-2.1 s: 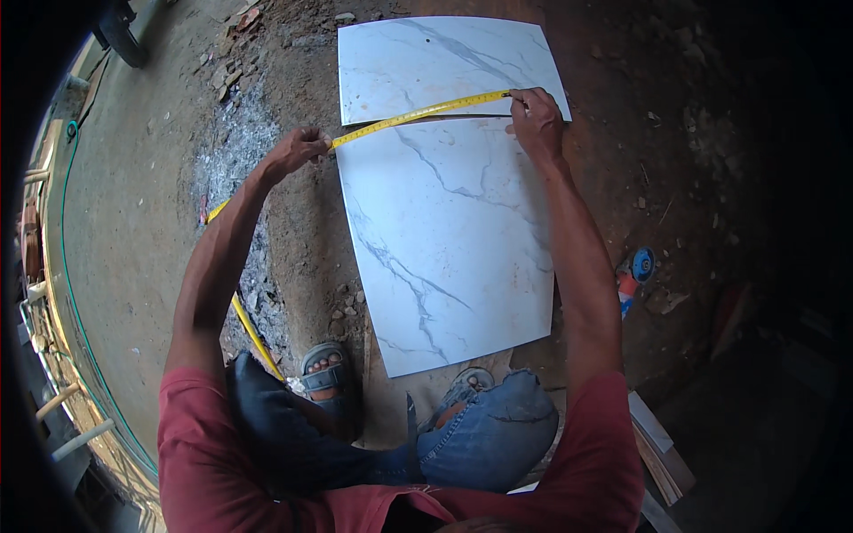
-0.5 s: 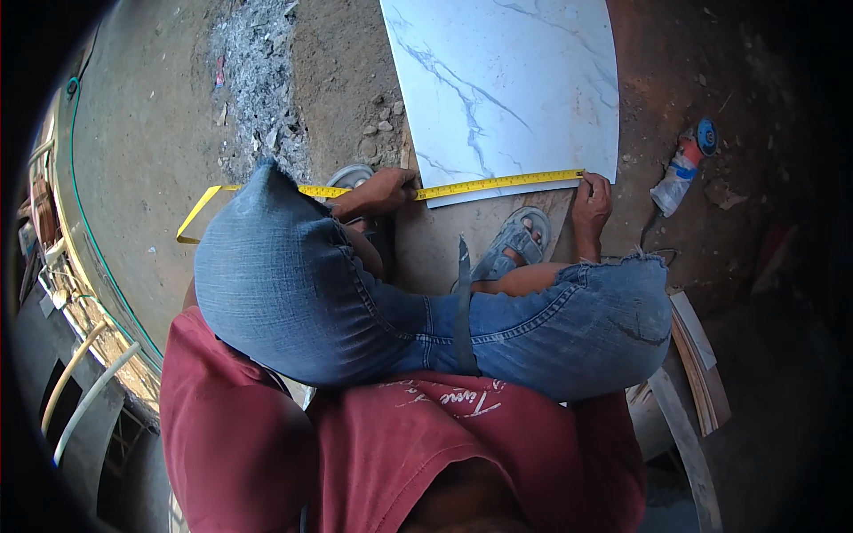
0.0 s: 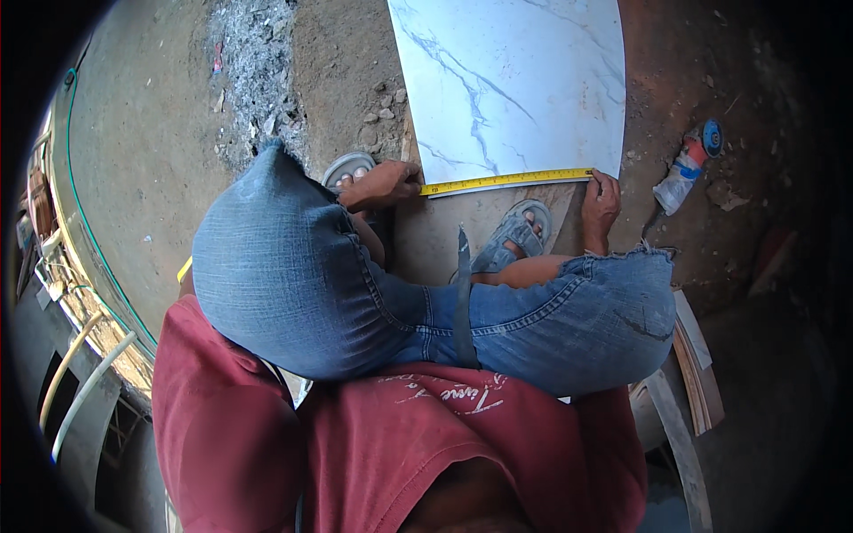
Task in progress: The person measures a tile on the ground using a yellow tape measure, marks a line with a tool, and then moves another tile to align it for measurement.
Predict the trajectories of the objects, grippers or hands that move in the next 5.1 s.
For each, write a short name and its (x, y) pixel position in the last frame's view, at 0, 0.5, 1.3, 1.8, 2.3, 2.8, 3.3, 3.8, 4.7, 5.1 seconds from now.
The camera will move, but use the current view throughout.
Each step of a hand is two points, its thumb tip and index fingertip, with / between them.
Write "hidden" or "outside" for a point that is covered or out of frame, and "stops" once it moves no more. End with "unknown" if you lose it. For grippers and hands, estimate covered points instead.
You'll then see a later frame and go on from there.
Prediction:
yellow tape measure: (496, 181) (503, 179) (504, 177) (509, 182) (510, 181) (511, 179) (508, 178) (505, 178) (507, 178) (513, 177)

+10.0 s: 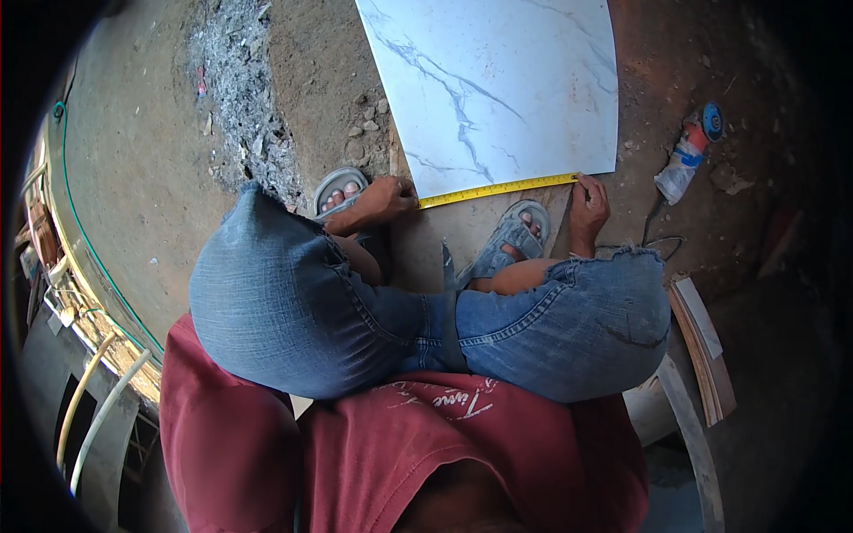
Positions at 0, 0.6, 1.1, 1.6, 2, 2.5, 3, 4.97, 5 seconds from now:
yellow tape measure: (494, 189) (495, 188) (492, 188) (496, 188) (495, 185) (493, 183) (478, 173) outside outside
left hand: (413, 198)/(411, 196) (412, 198)/(409, 197) (408, 200)/(405, 201) (408, 200)/(403, 200) (410, 197)/(404, 199) (409, 199)/(403, 201) (412, 196)/(406, 198) outside outside
right hand: (582, 180)/(583, 174) (581, 180)/(581, 173) (577, 180)/(578, 175) (577, 179)/(578, 174) (580, 174)/(579, 168) (577, 175)/(578, 168) (585, 148)/(584, 142) outside outside

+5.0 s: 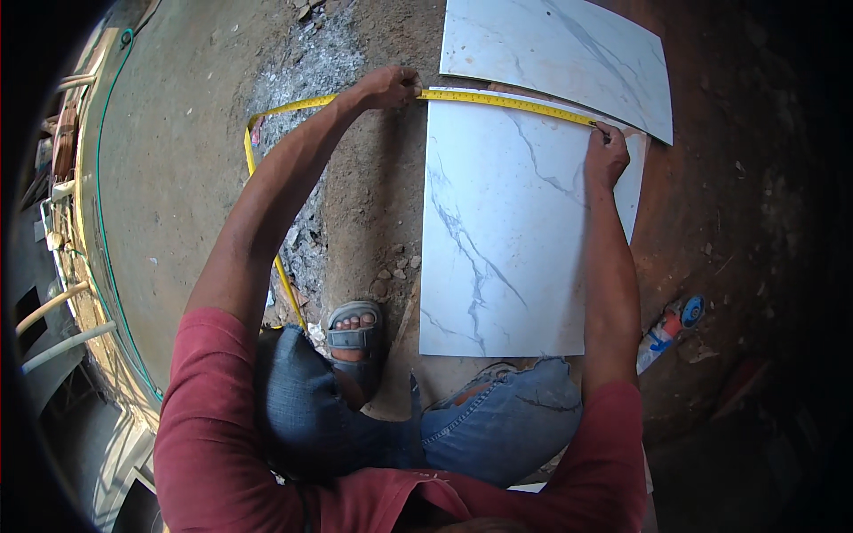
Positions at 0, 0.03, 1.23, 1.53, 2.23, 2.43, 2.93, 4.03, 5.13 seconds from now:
right hand: (600, 128)/(600, 121) (601, 127)/(601, 121) (606, 130)/(607, 123) (607, 129)/(607, 123) (608, 132)/(607, 126) (610, 130)/(609, 124) (608, 130)/(605, 125) (606, 127)/(604, 122) (643, 138)/(642, 130)

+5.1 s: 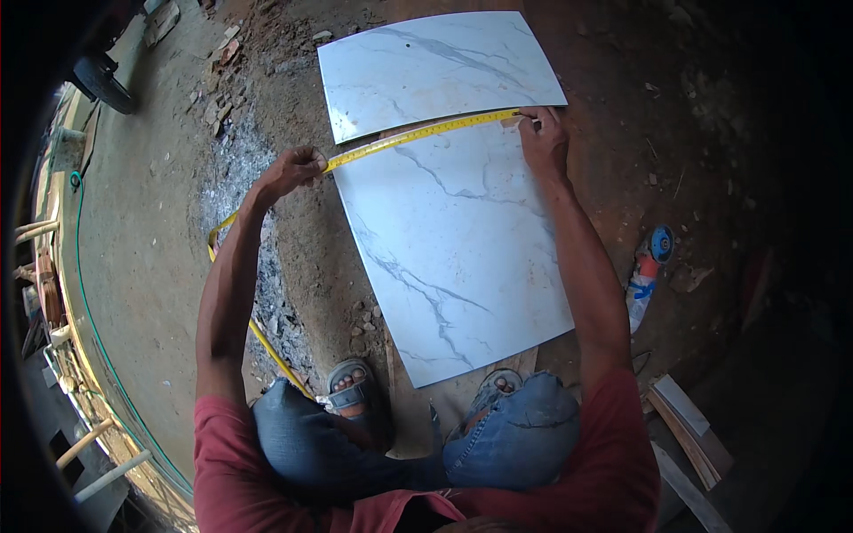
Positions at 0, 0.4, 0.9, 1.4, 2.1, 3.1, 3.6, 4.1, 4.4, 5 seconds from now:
yellow tape measure: (355, 155) (406, 197) (643, 258) (603, 381) (428, 391) stops
narrower white marble-patterned tile: (437, 68) (437, 68) (437, 68) (437, 68) (437, 68) (439, 79) (448, 53) (436, 59) (407, 67) (388, 193)
left hand: (328, 160)/(324, 167) (354, 216)/(348, 222) (632, 316)/(650, 251) (438, 363)/(445, 318) (355, 335)/(357, 317) outside/(270, 511) outside/(279, 512) outside/(286, 523) outside/(288, 524) (205, 282)/(200, 240)
right hand: (530, 119)/(526, 112) (596, 223)/(602, 208) (442, 321)/(428, 311) (663, 378)/(648, 376) (528, 438)/(524, 451) (544, 87)/(545, 91) (555, 56)/(561, 48) (509, 64)/(517, 53) (465, 81)/(468, 70) (466, 238)/(467, 182)

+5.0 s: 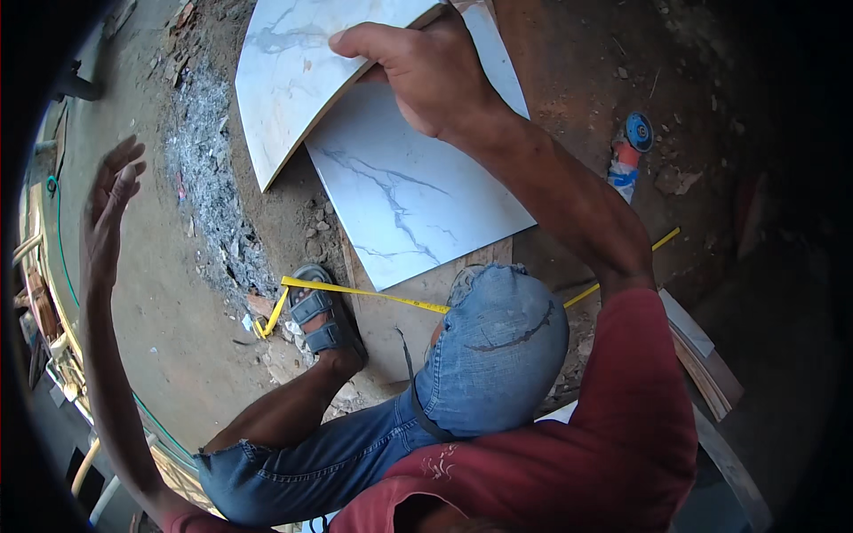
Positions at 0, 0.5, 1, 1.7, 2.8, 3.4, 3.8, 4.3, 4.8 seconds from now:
narrower white marble-patterned tile: (307, 60) (255, 56) (254, 72) (413, 156) (407, 150) (389, 148) (416, 147) stops
left hand: (135, 167)/(139, 143) (187, 61)/(202, 44) (108, 100)/(130, 86) (301, 168)/(320, 171) (324, 157)/(319, 161) (327, 152)/(316, 158) (315, 143)/(300, 135) (309, 138)/(296, 132) (313, 140)/(306, 140)
right hand: (352, 38)/(354, 1) (342, 156)/(332, 52) outside (486, 161)/(484, 162) (475, 139)/(483, 135) (515, 138)/(511, 133) (502, 240)/(502, 235) stops

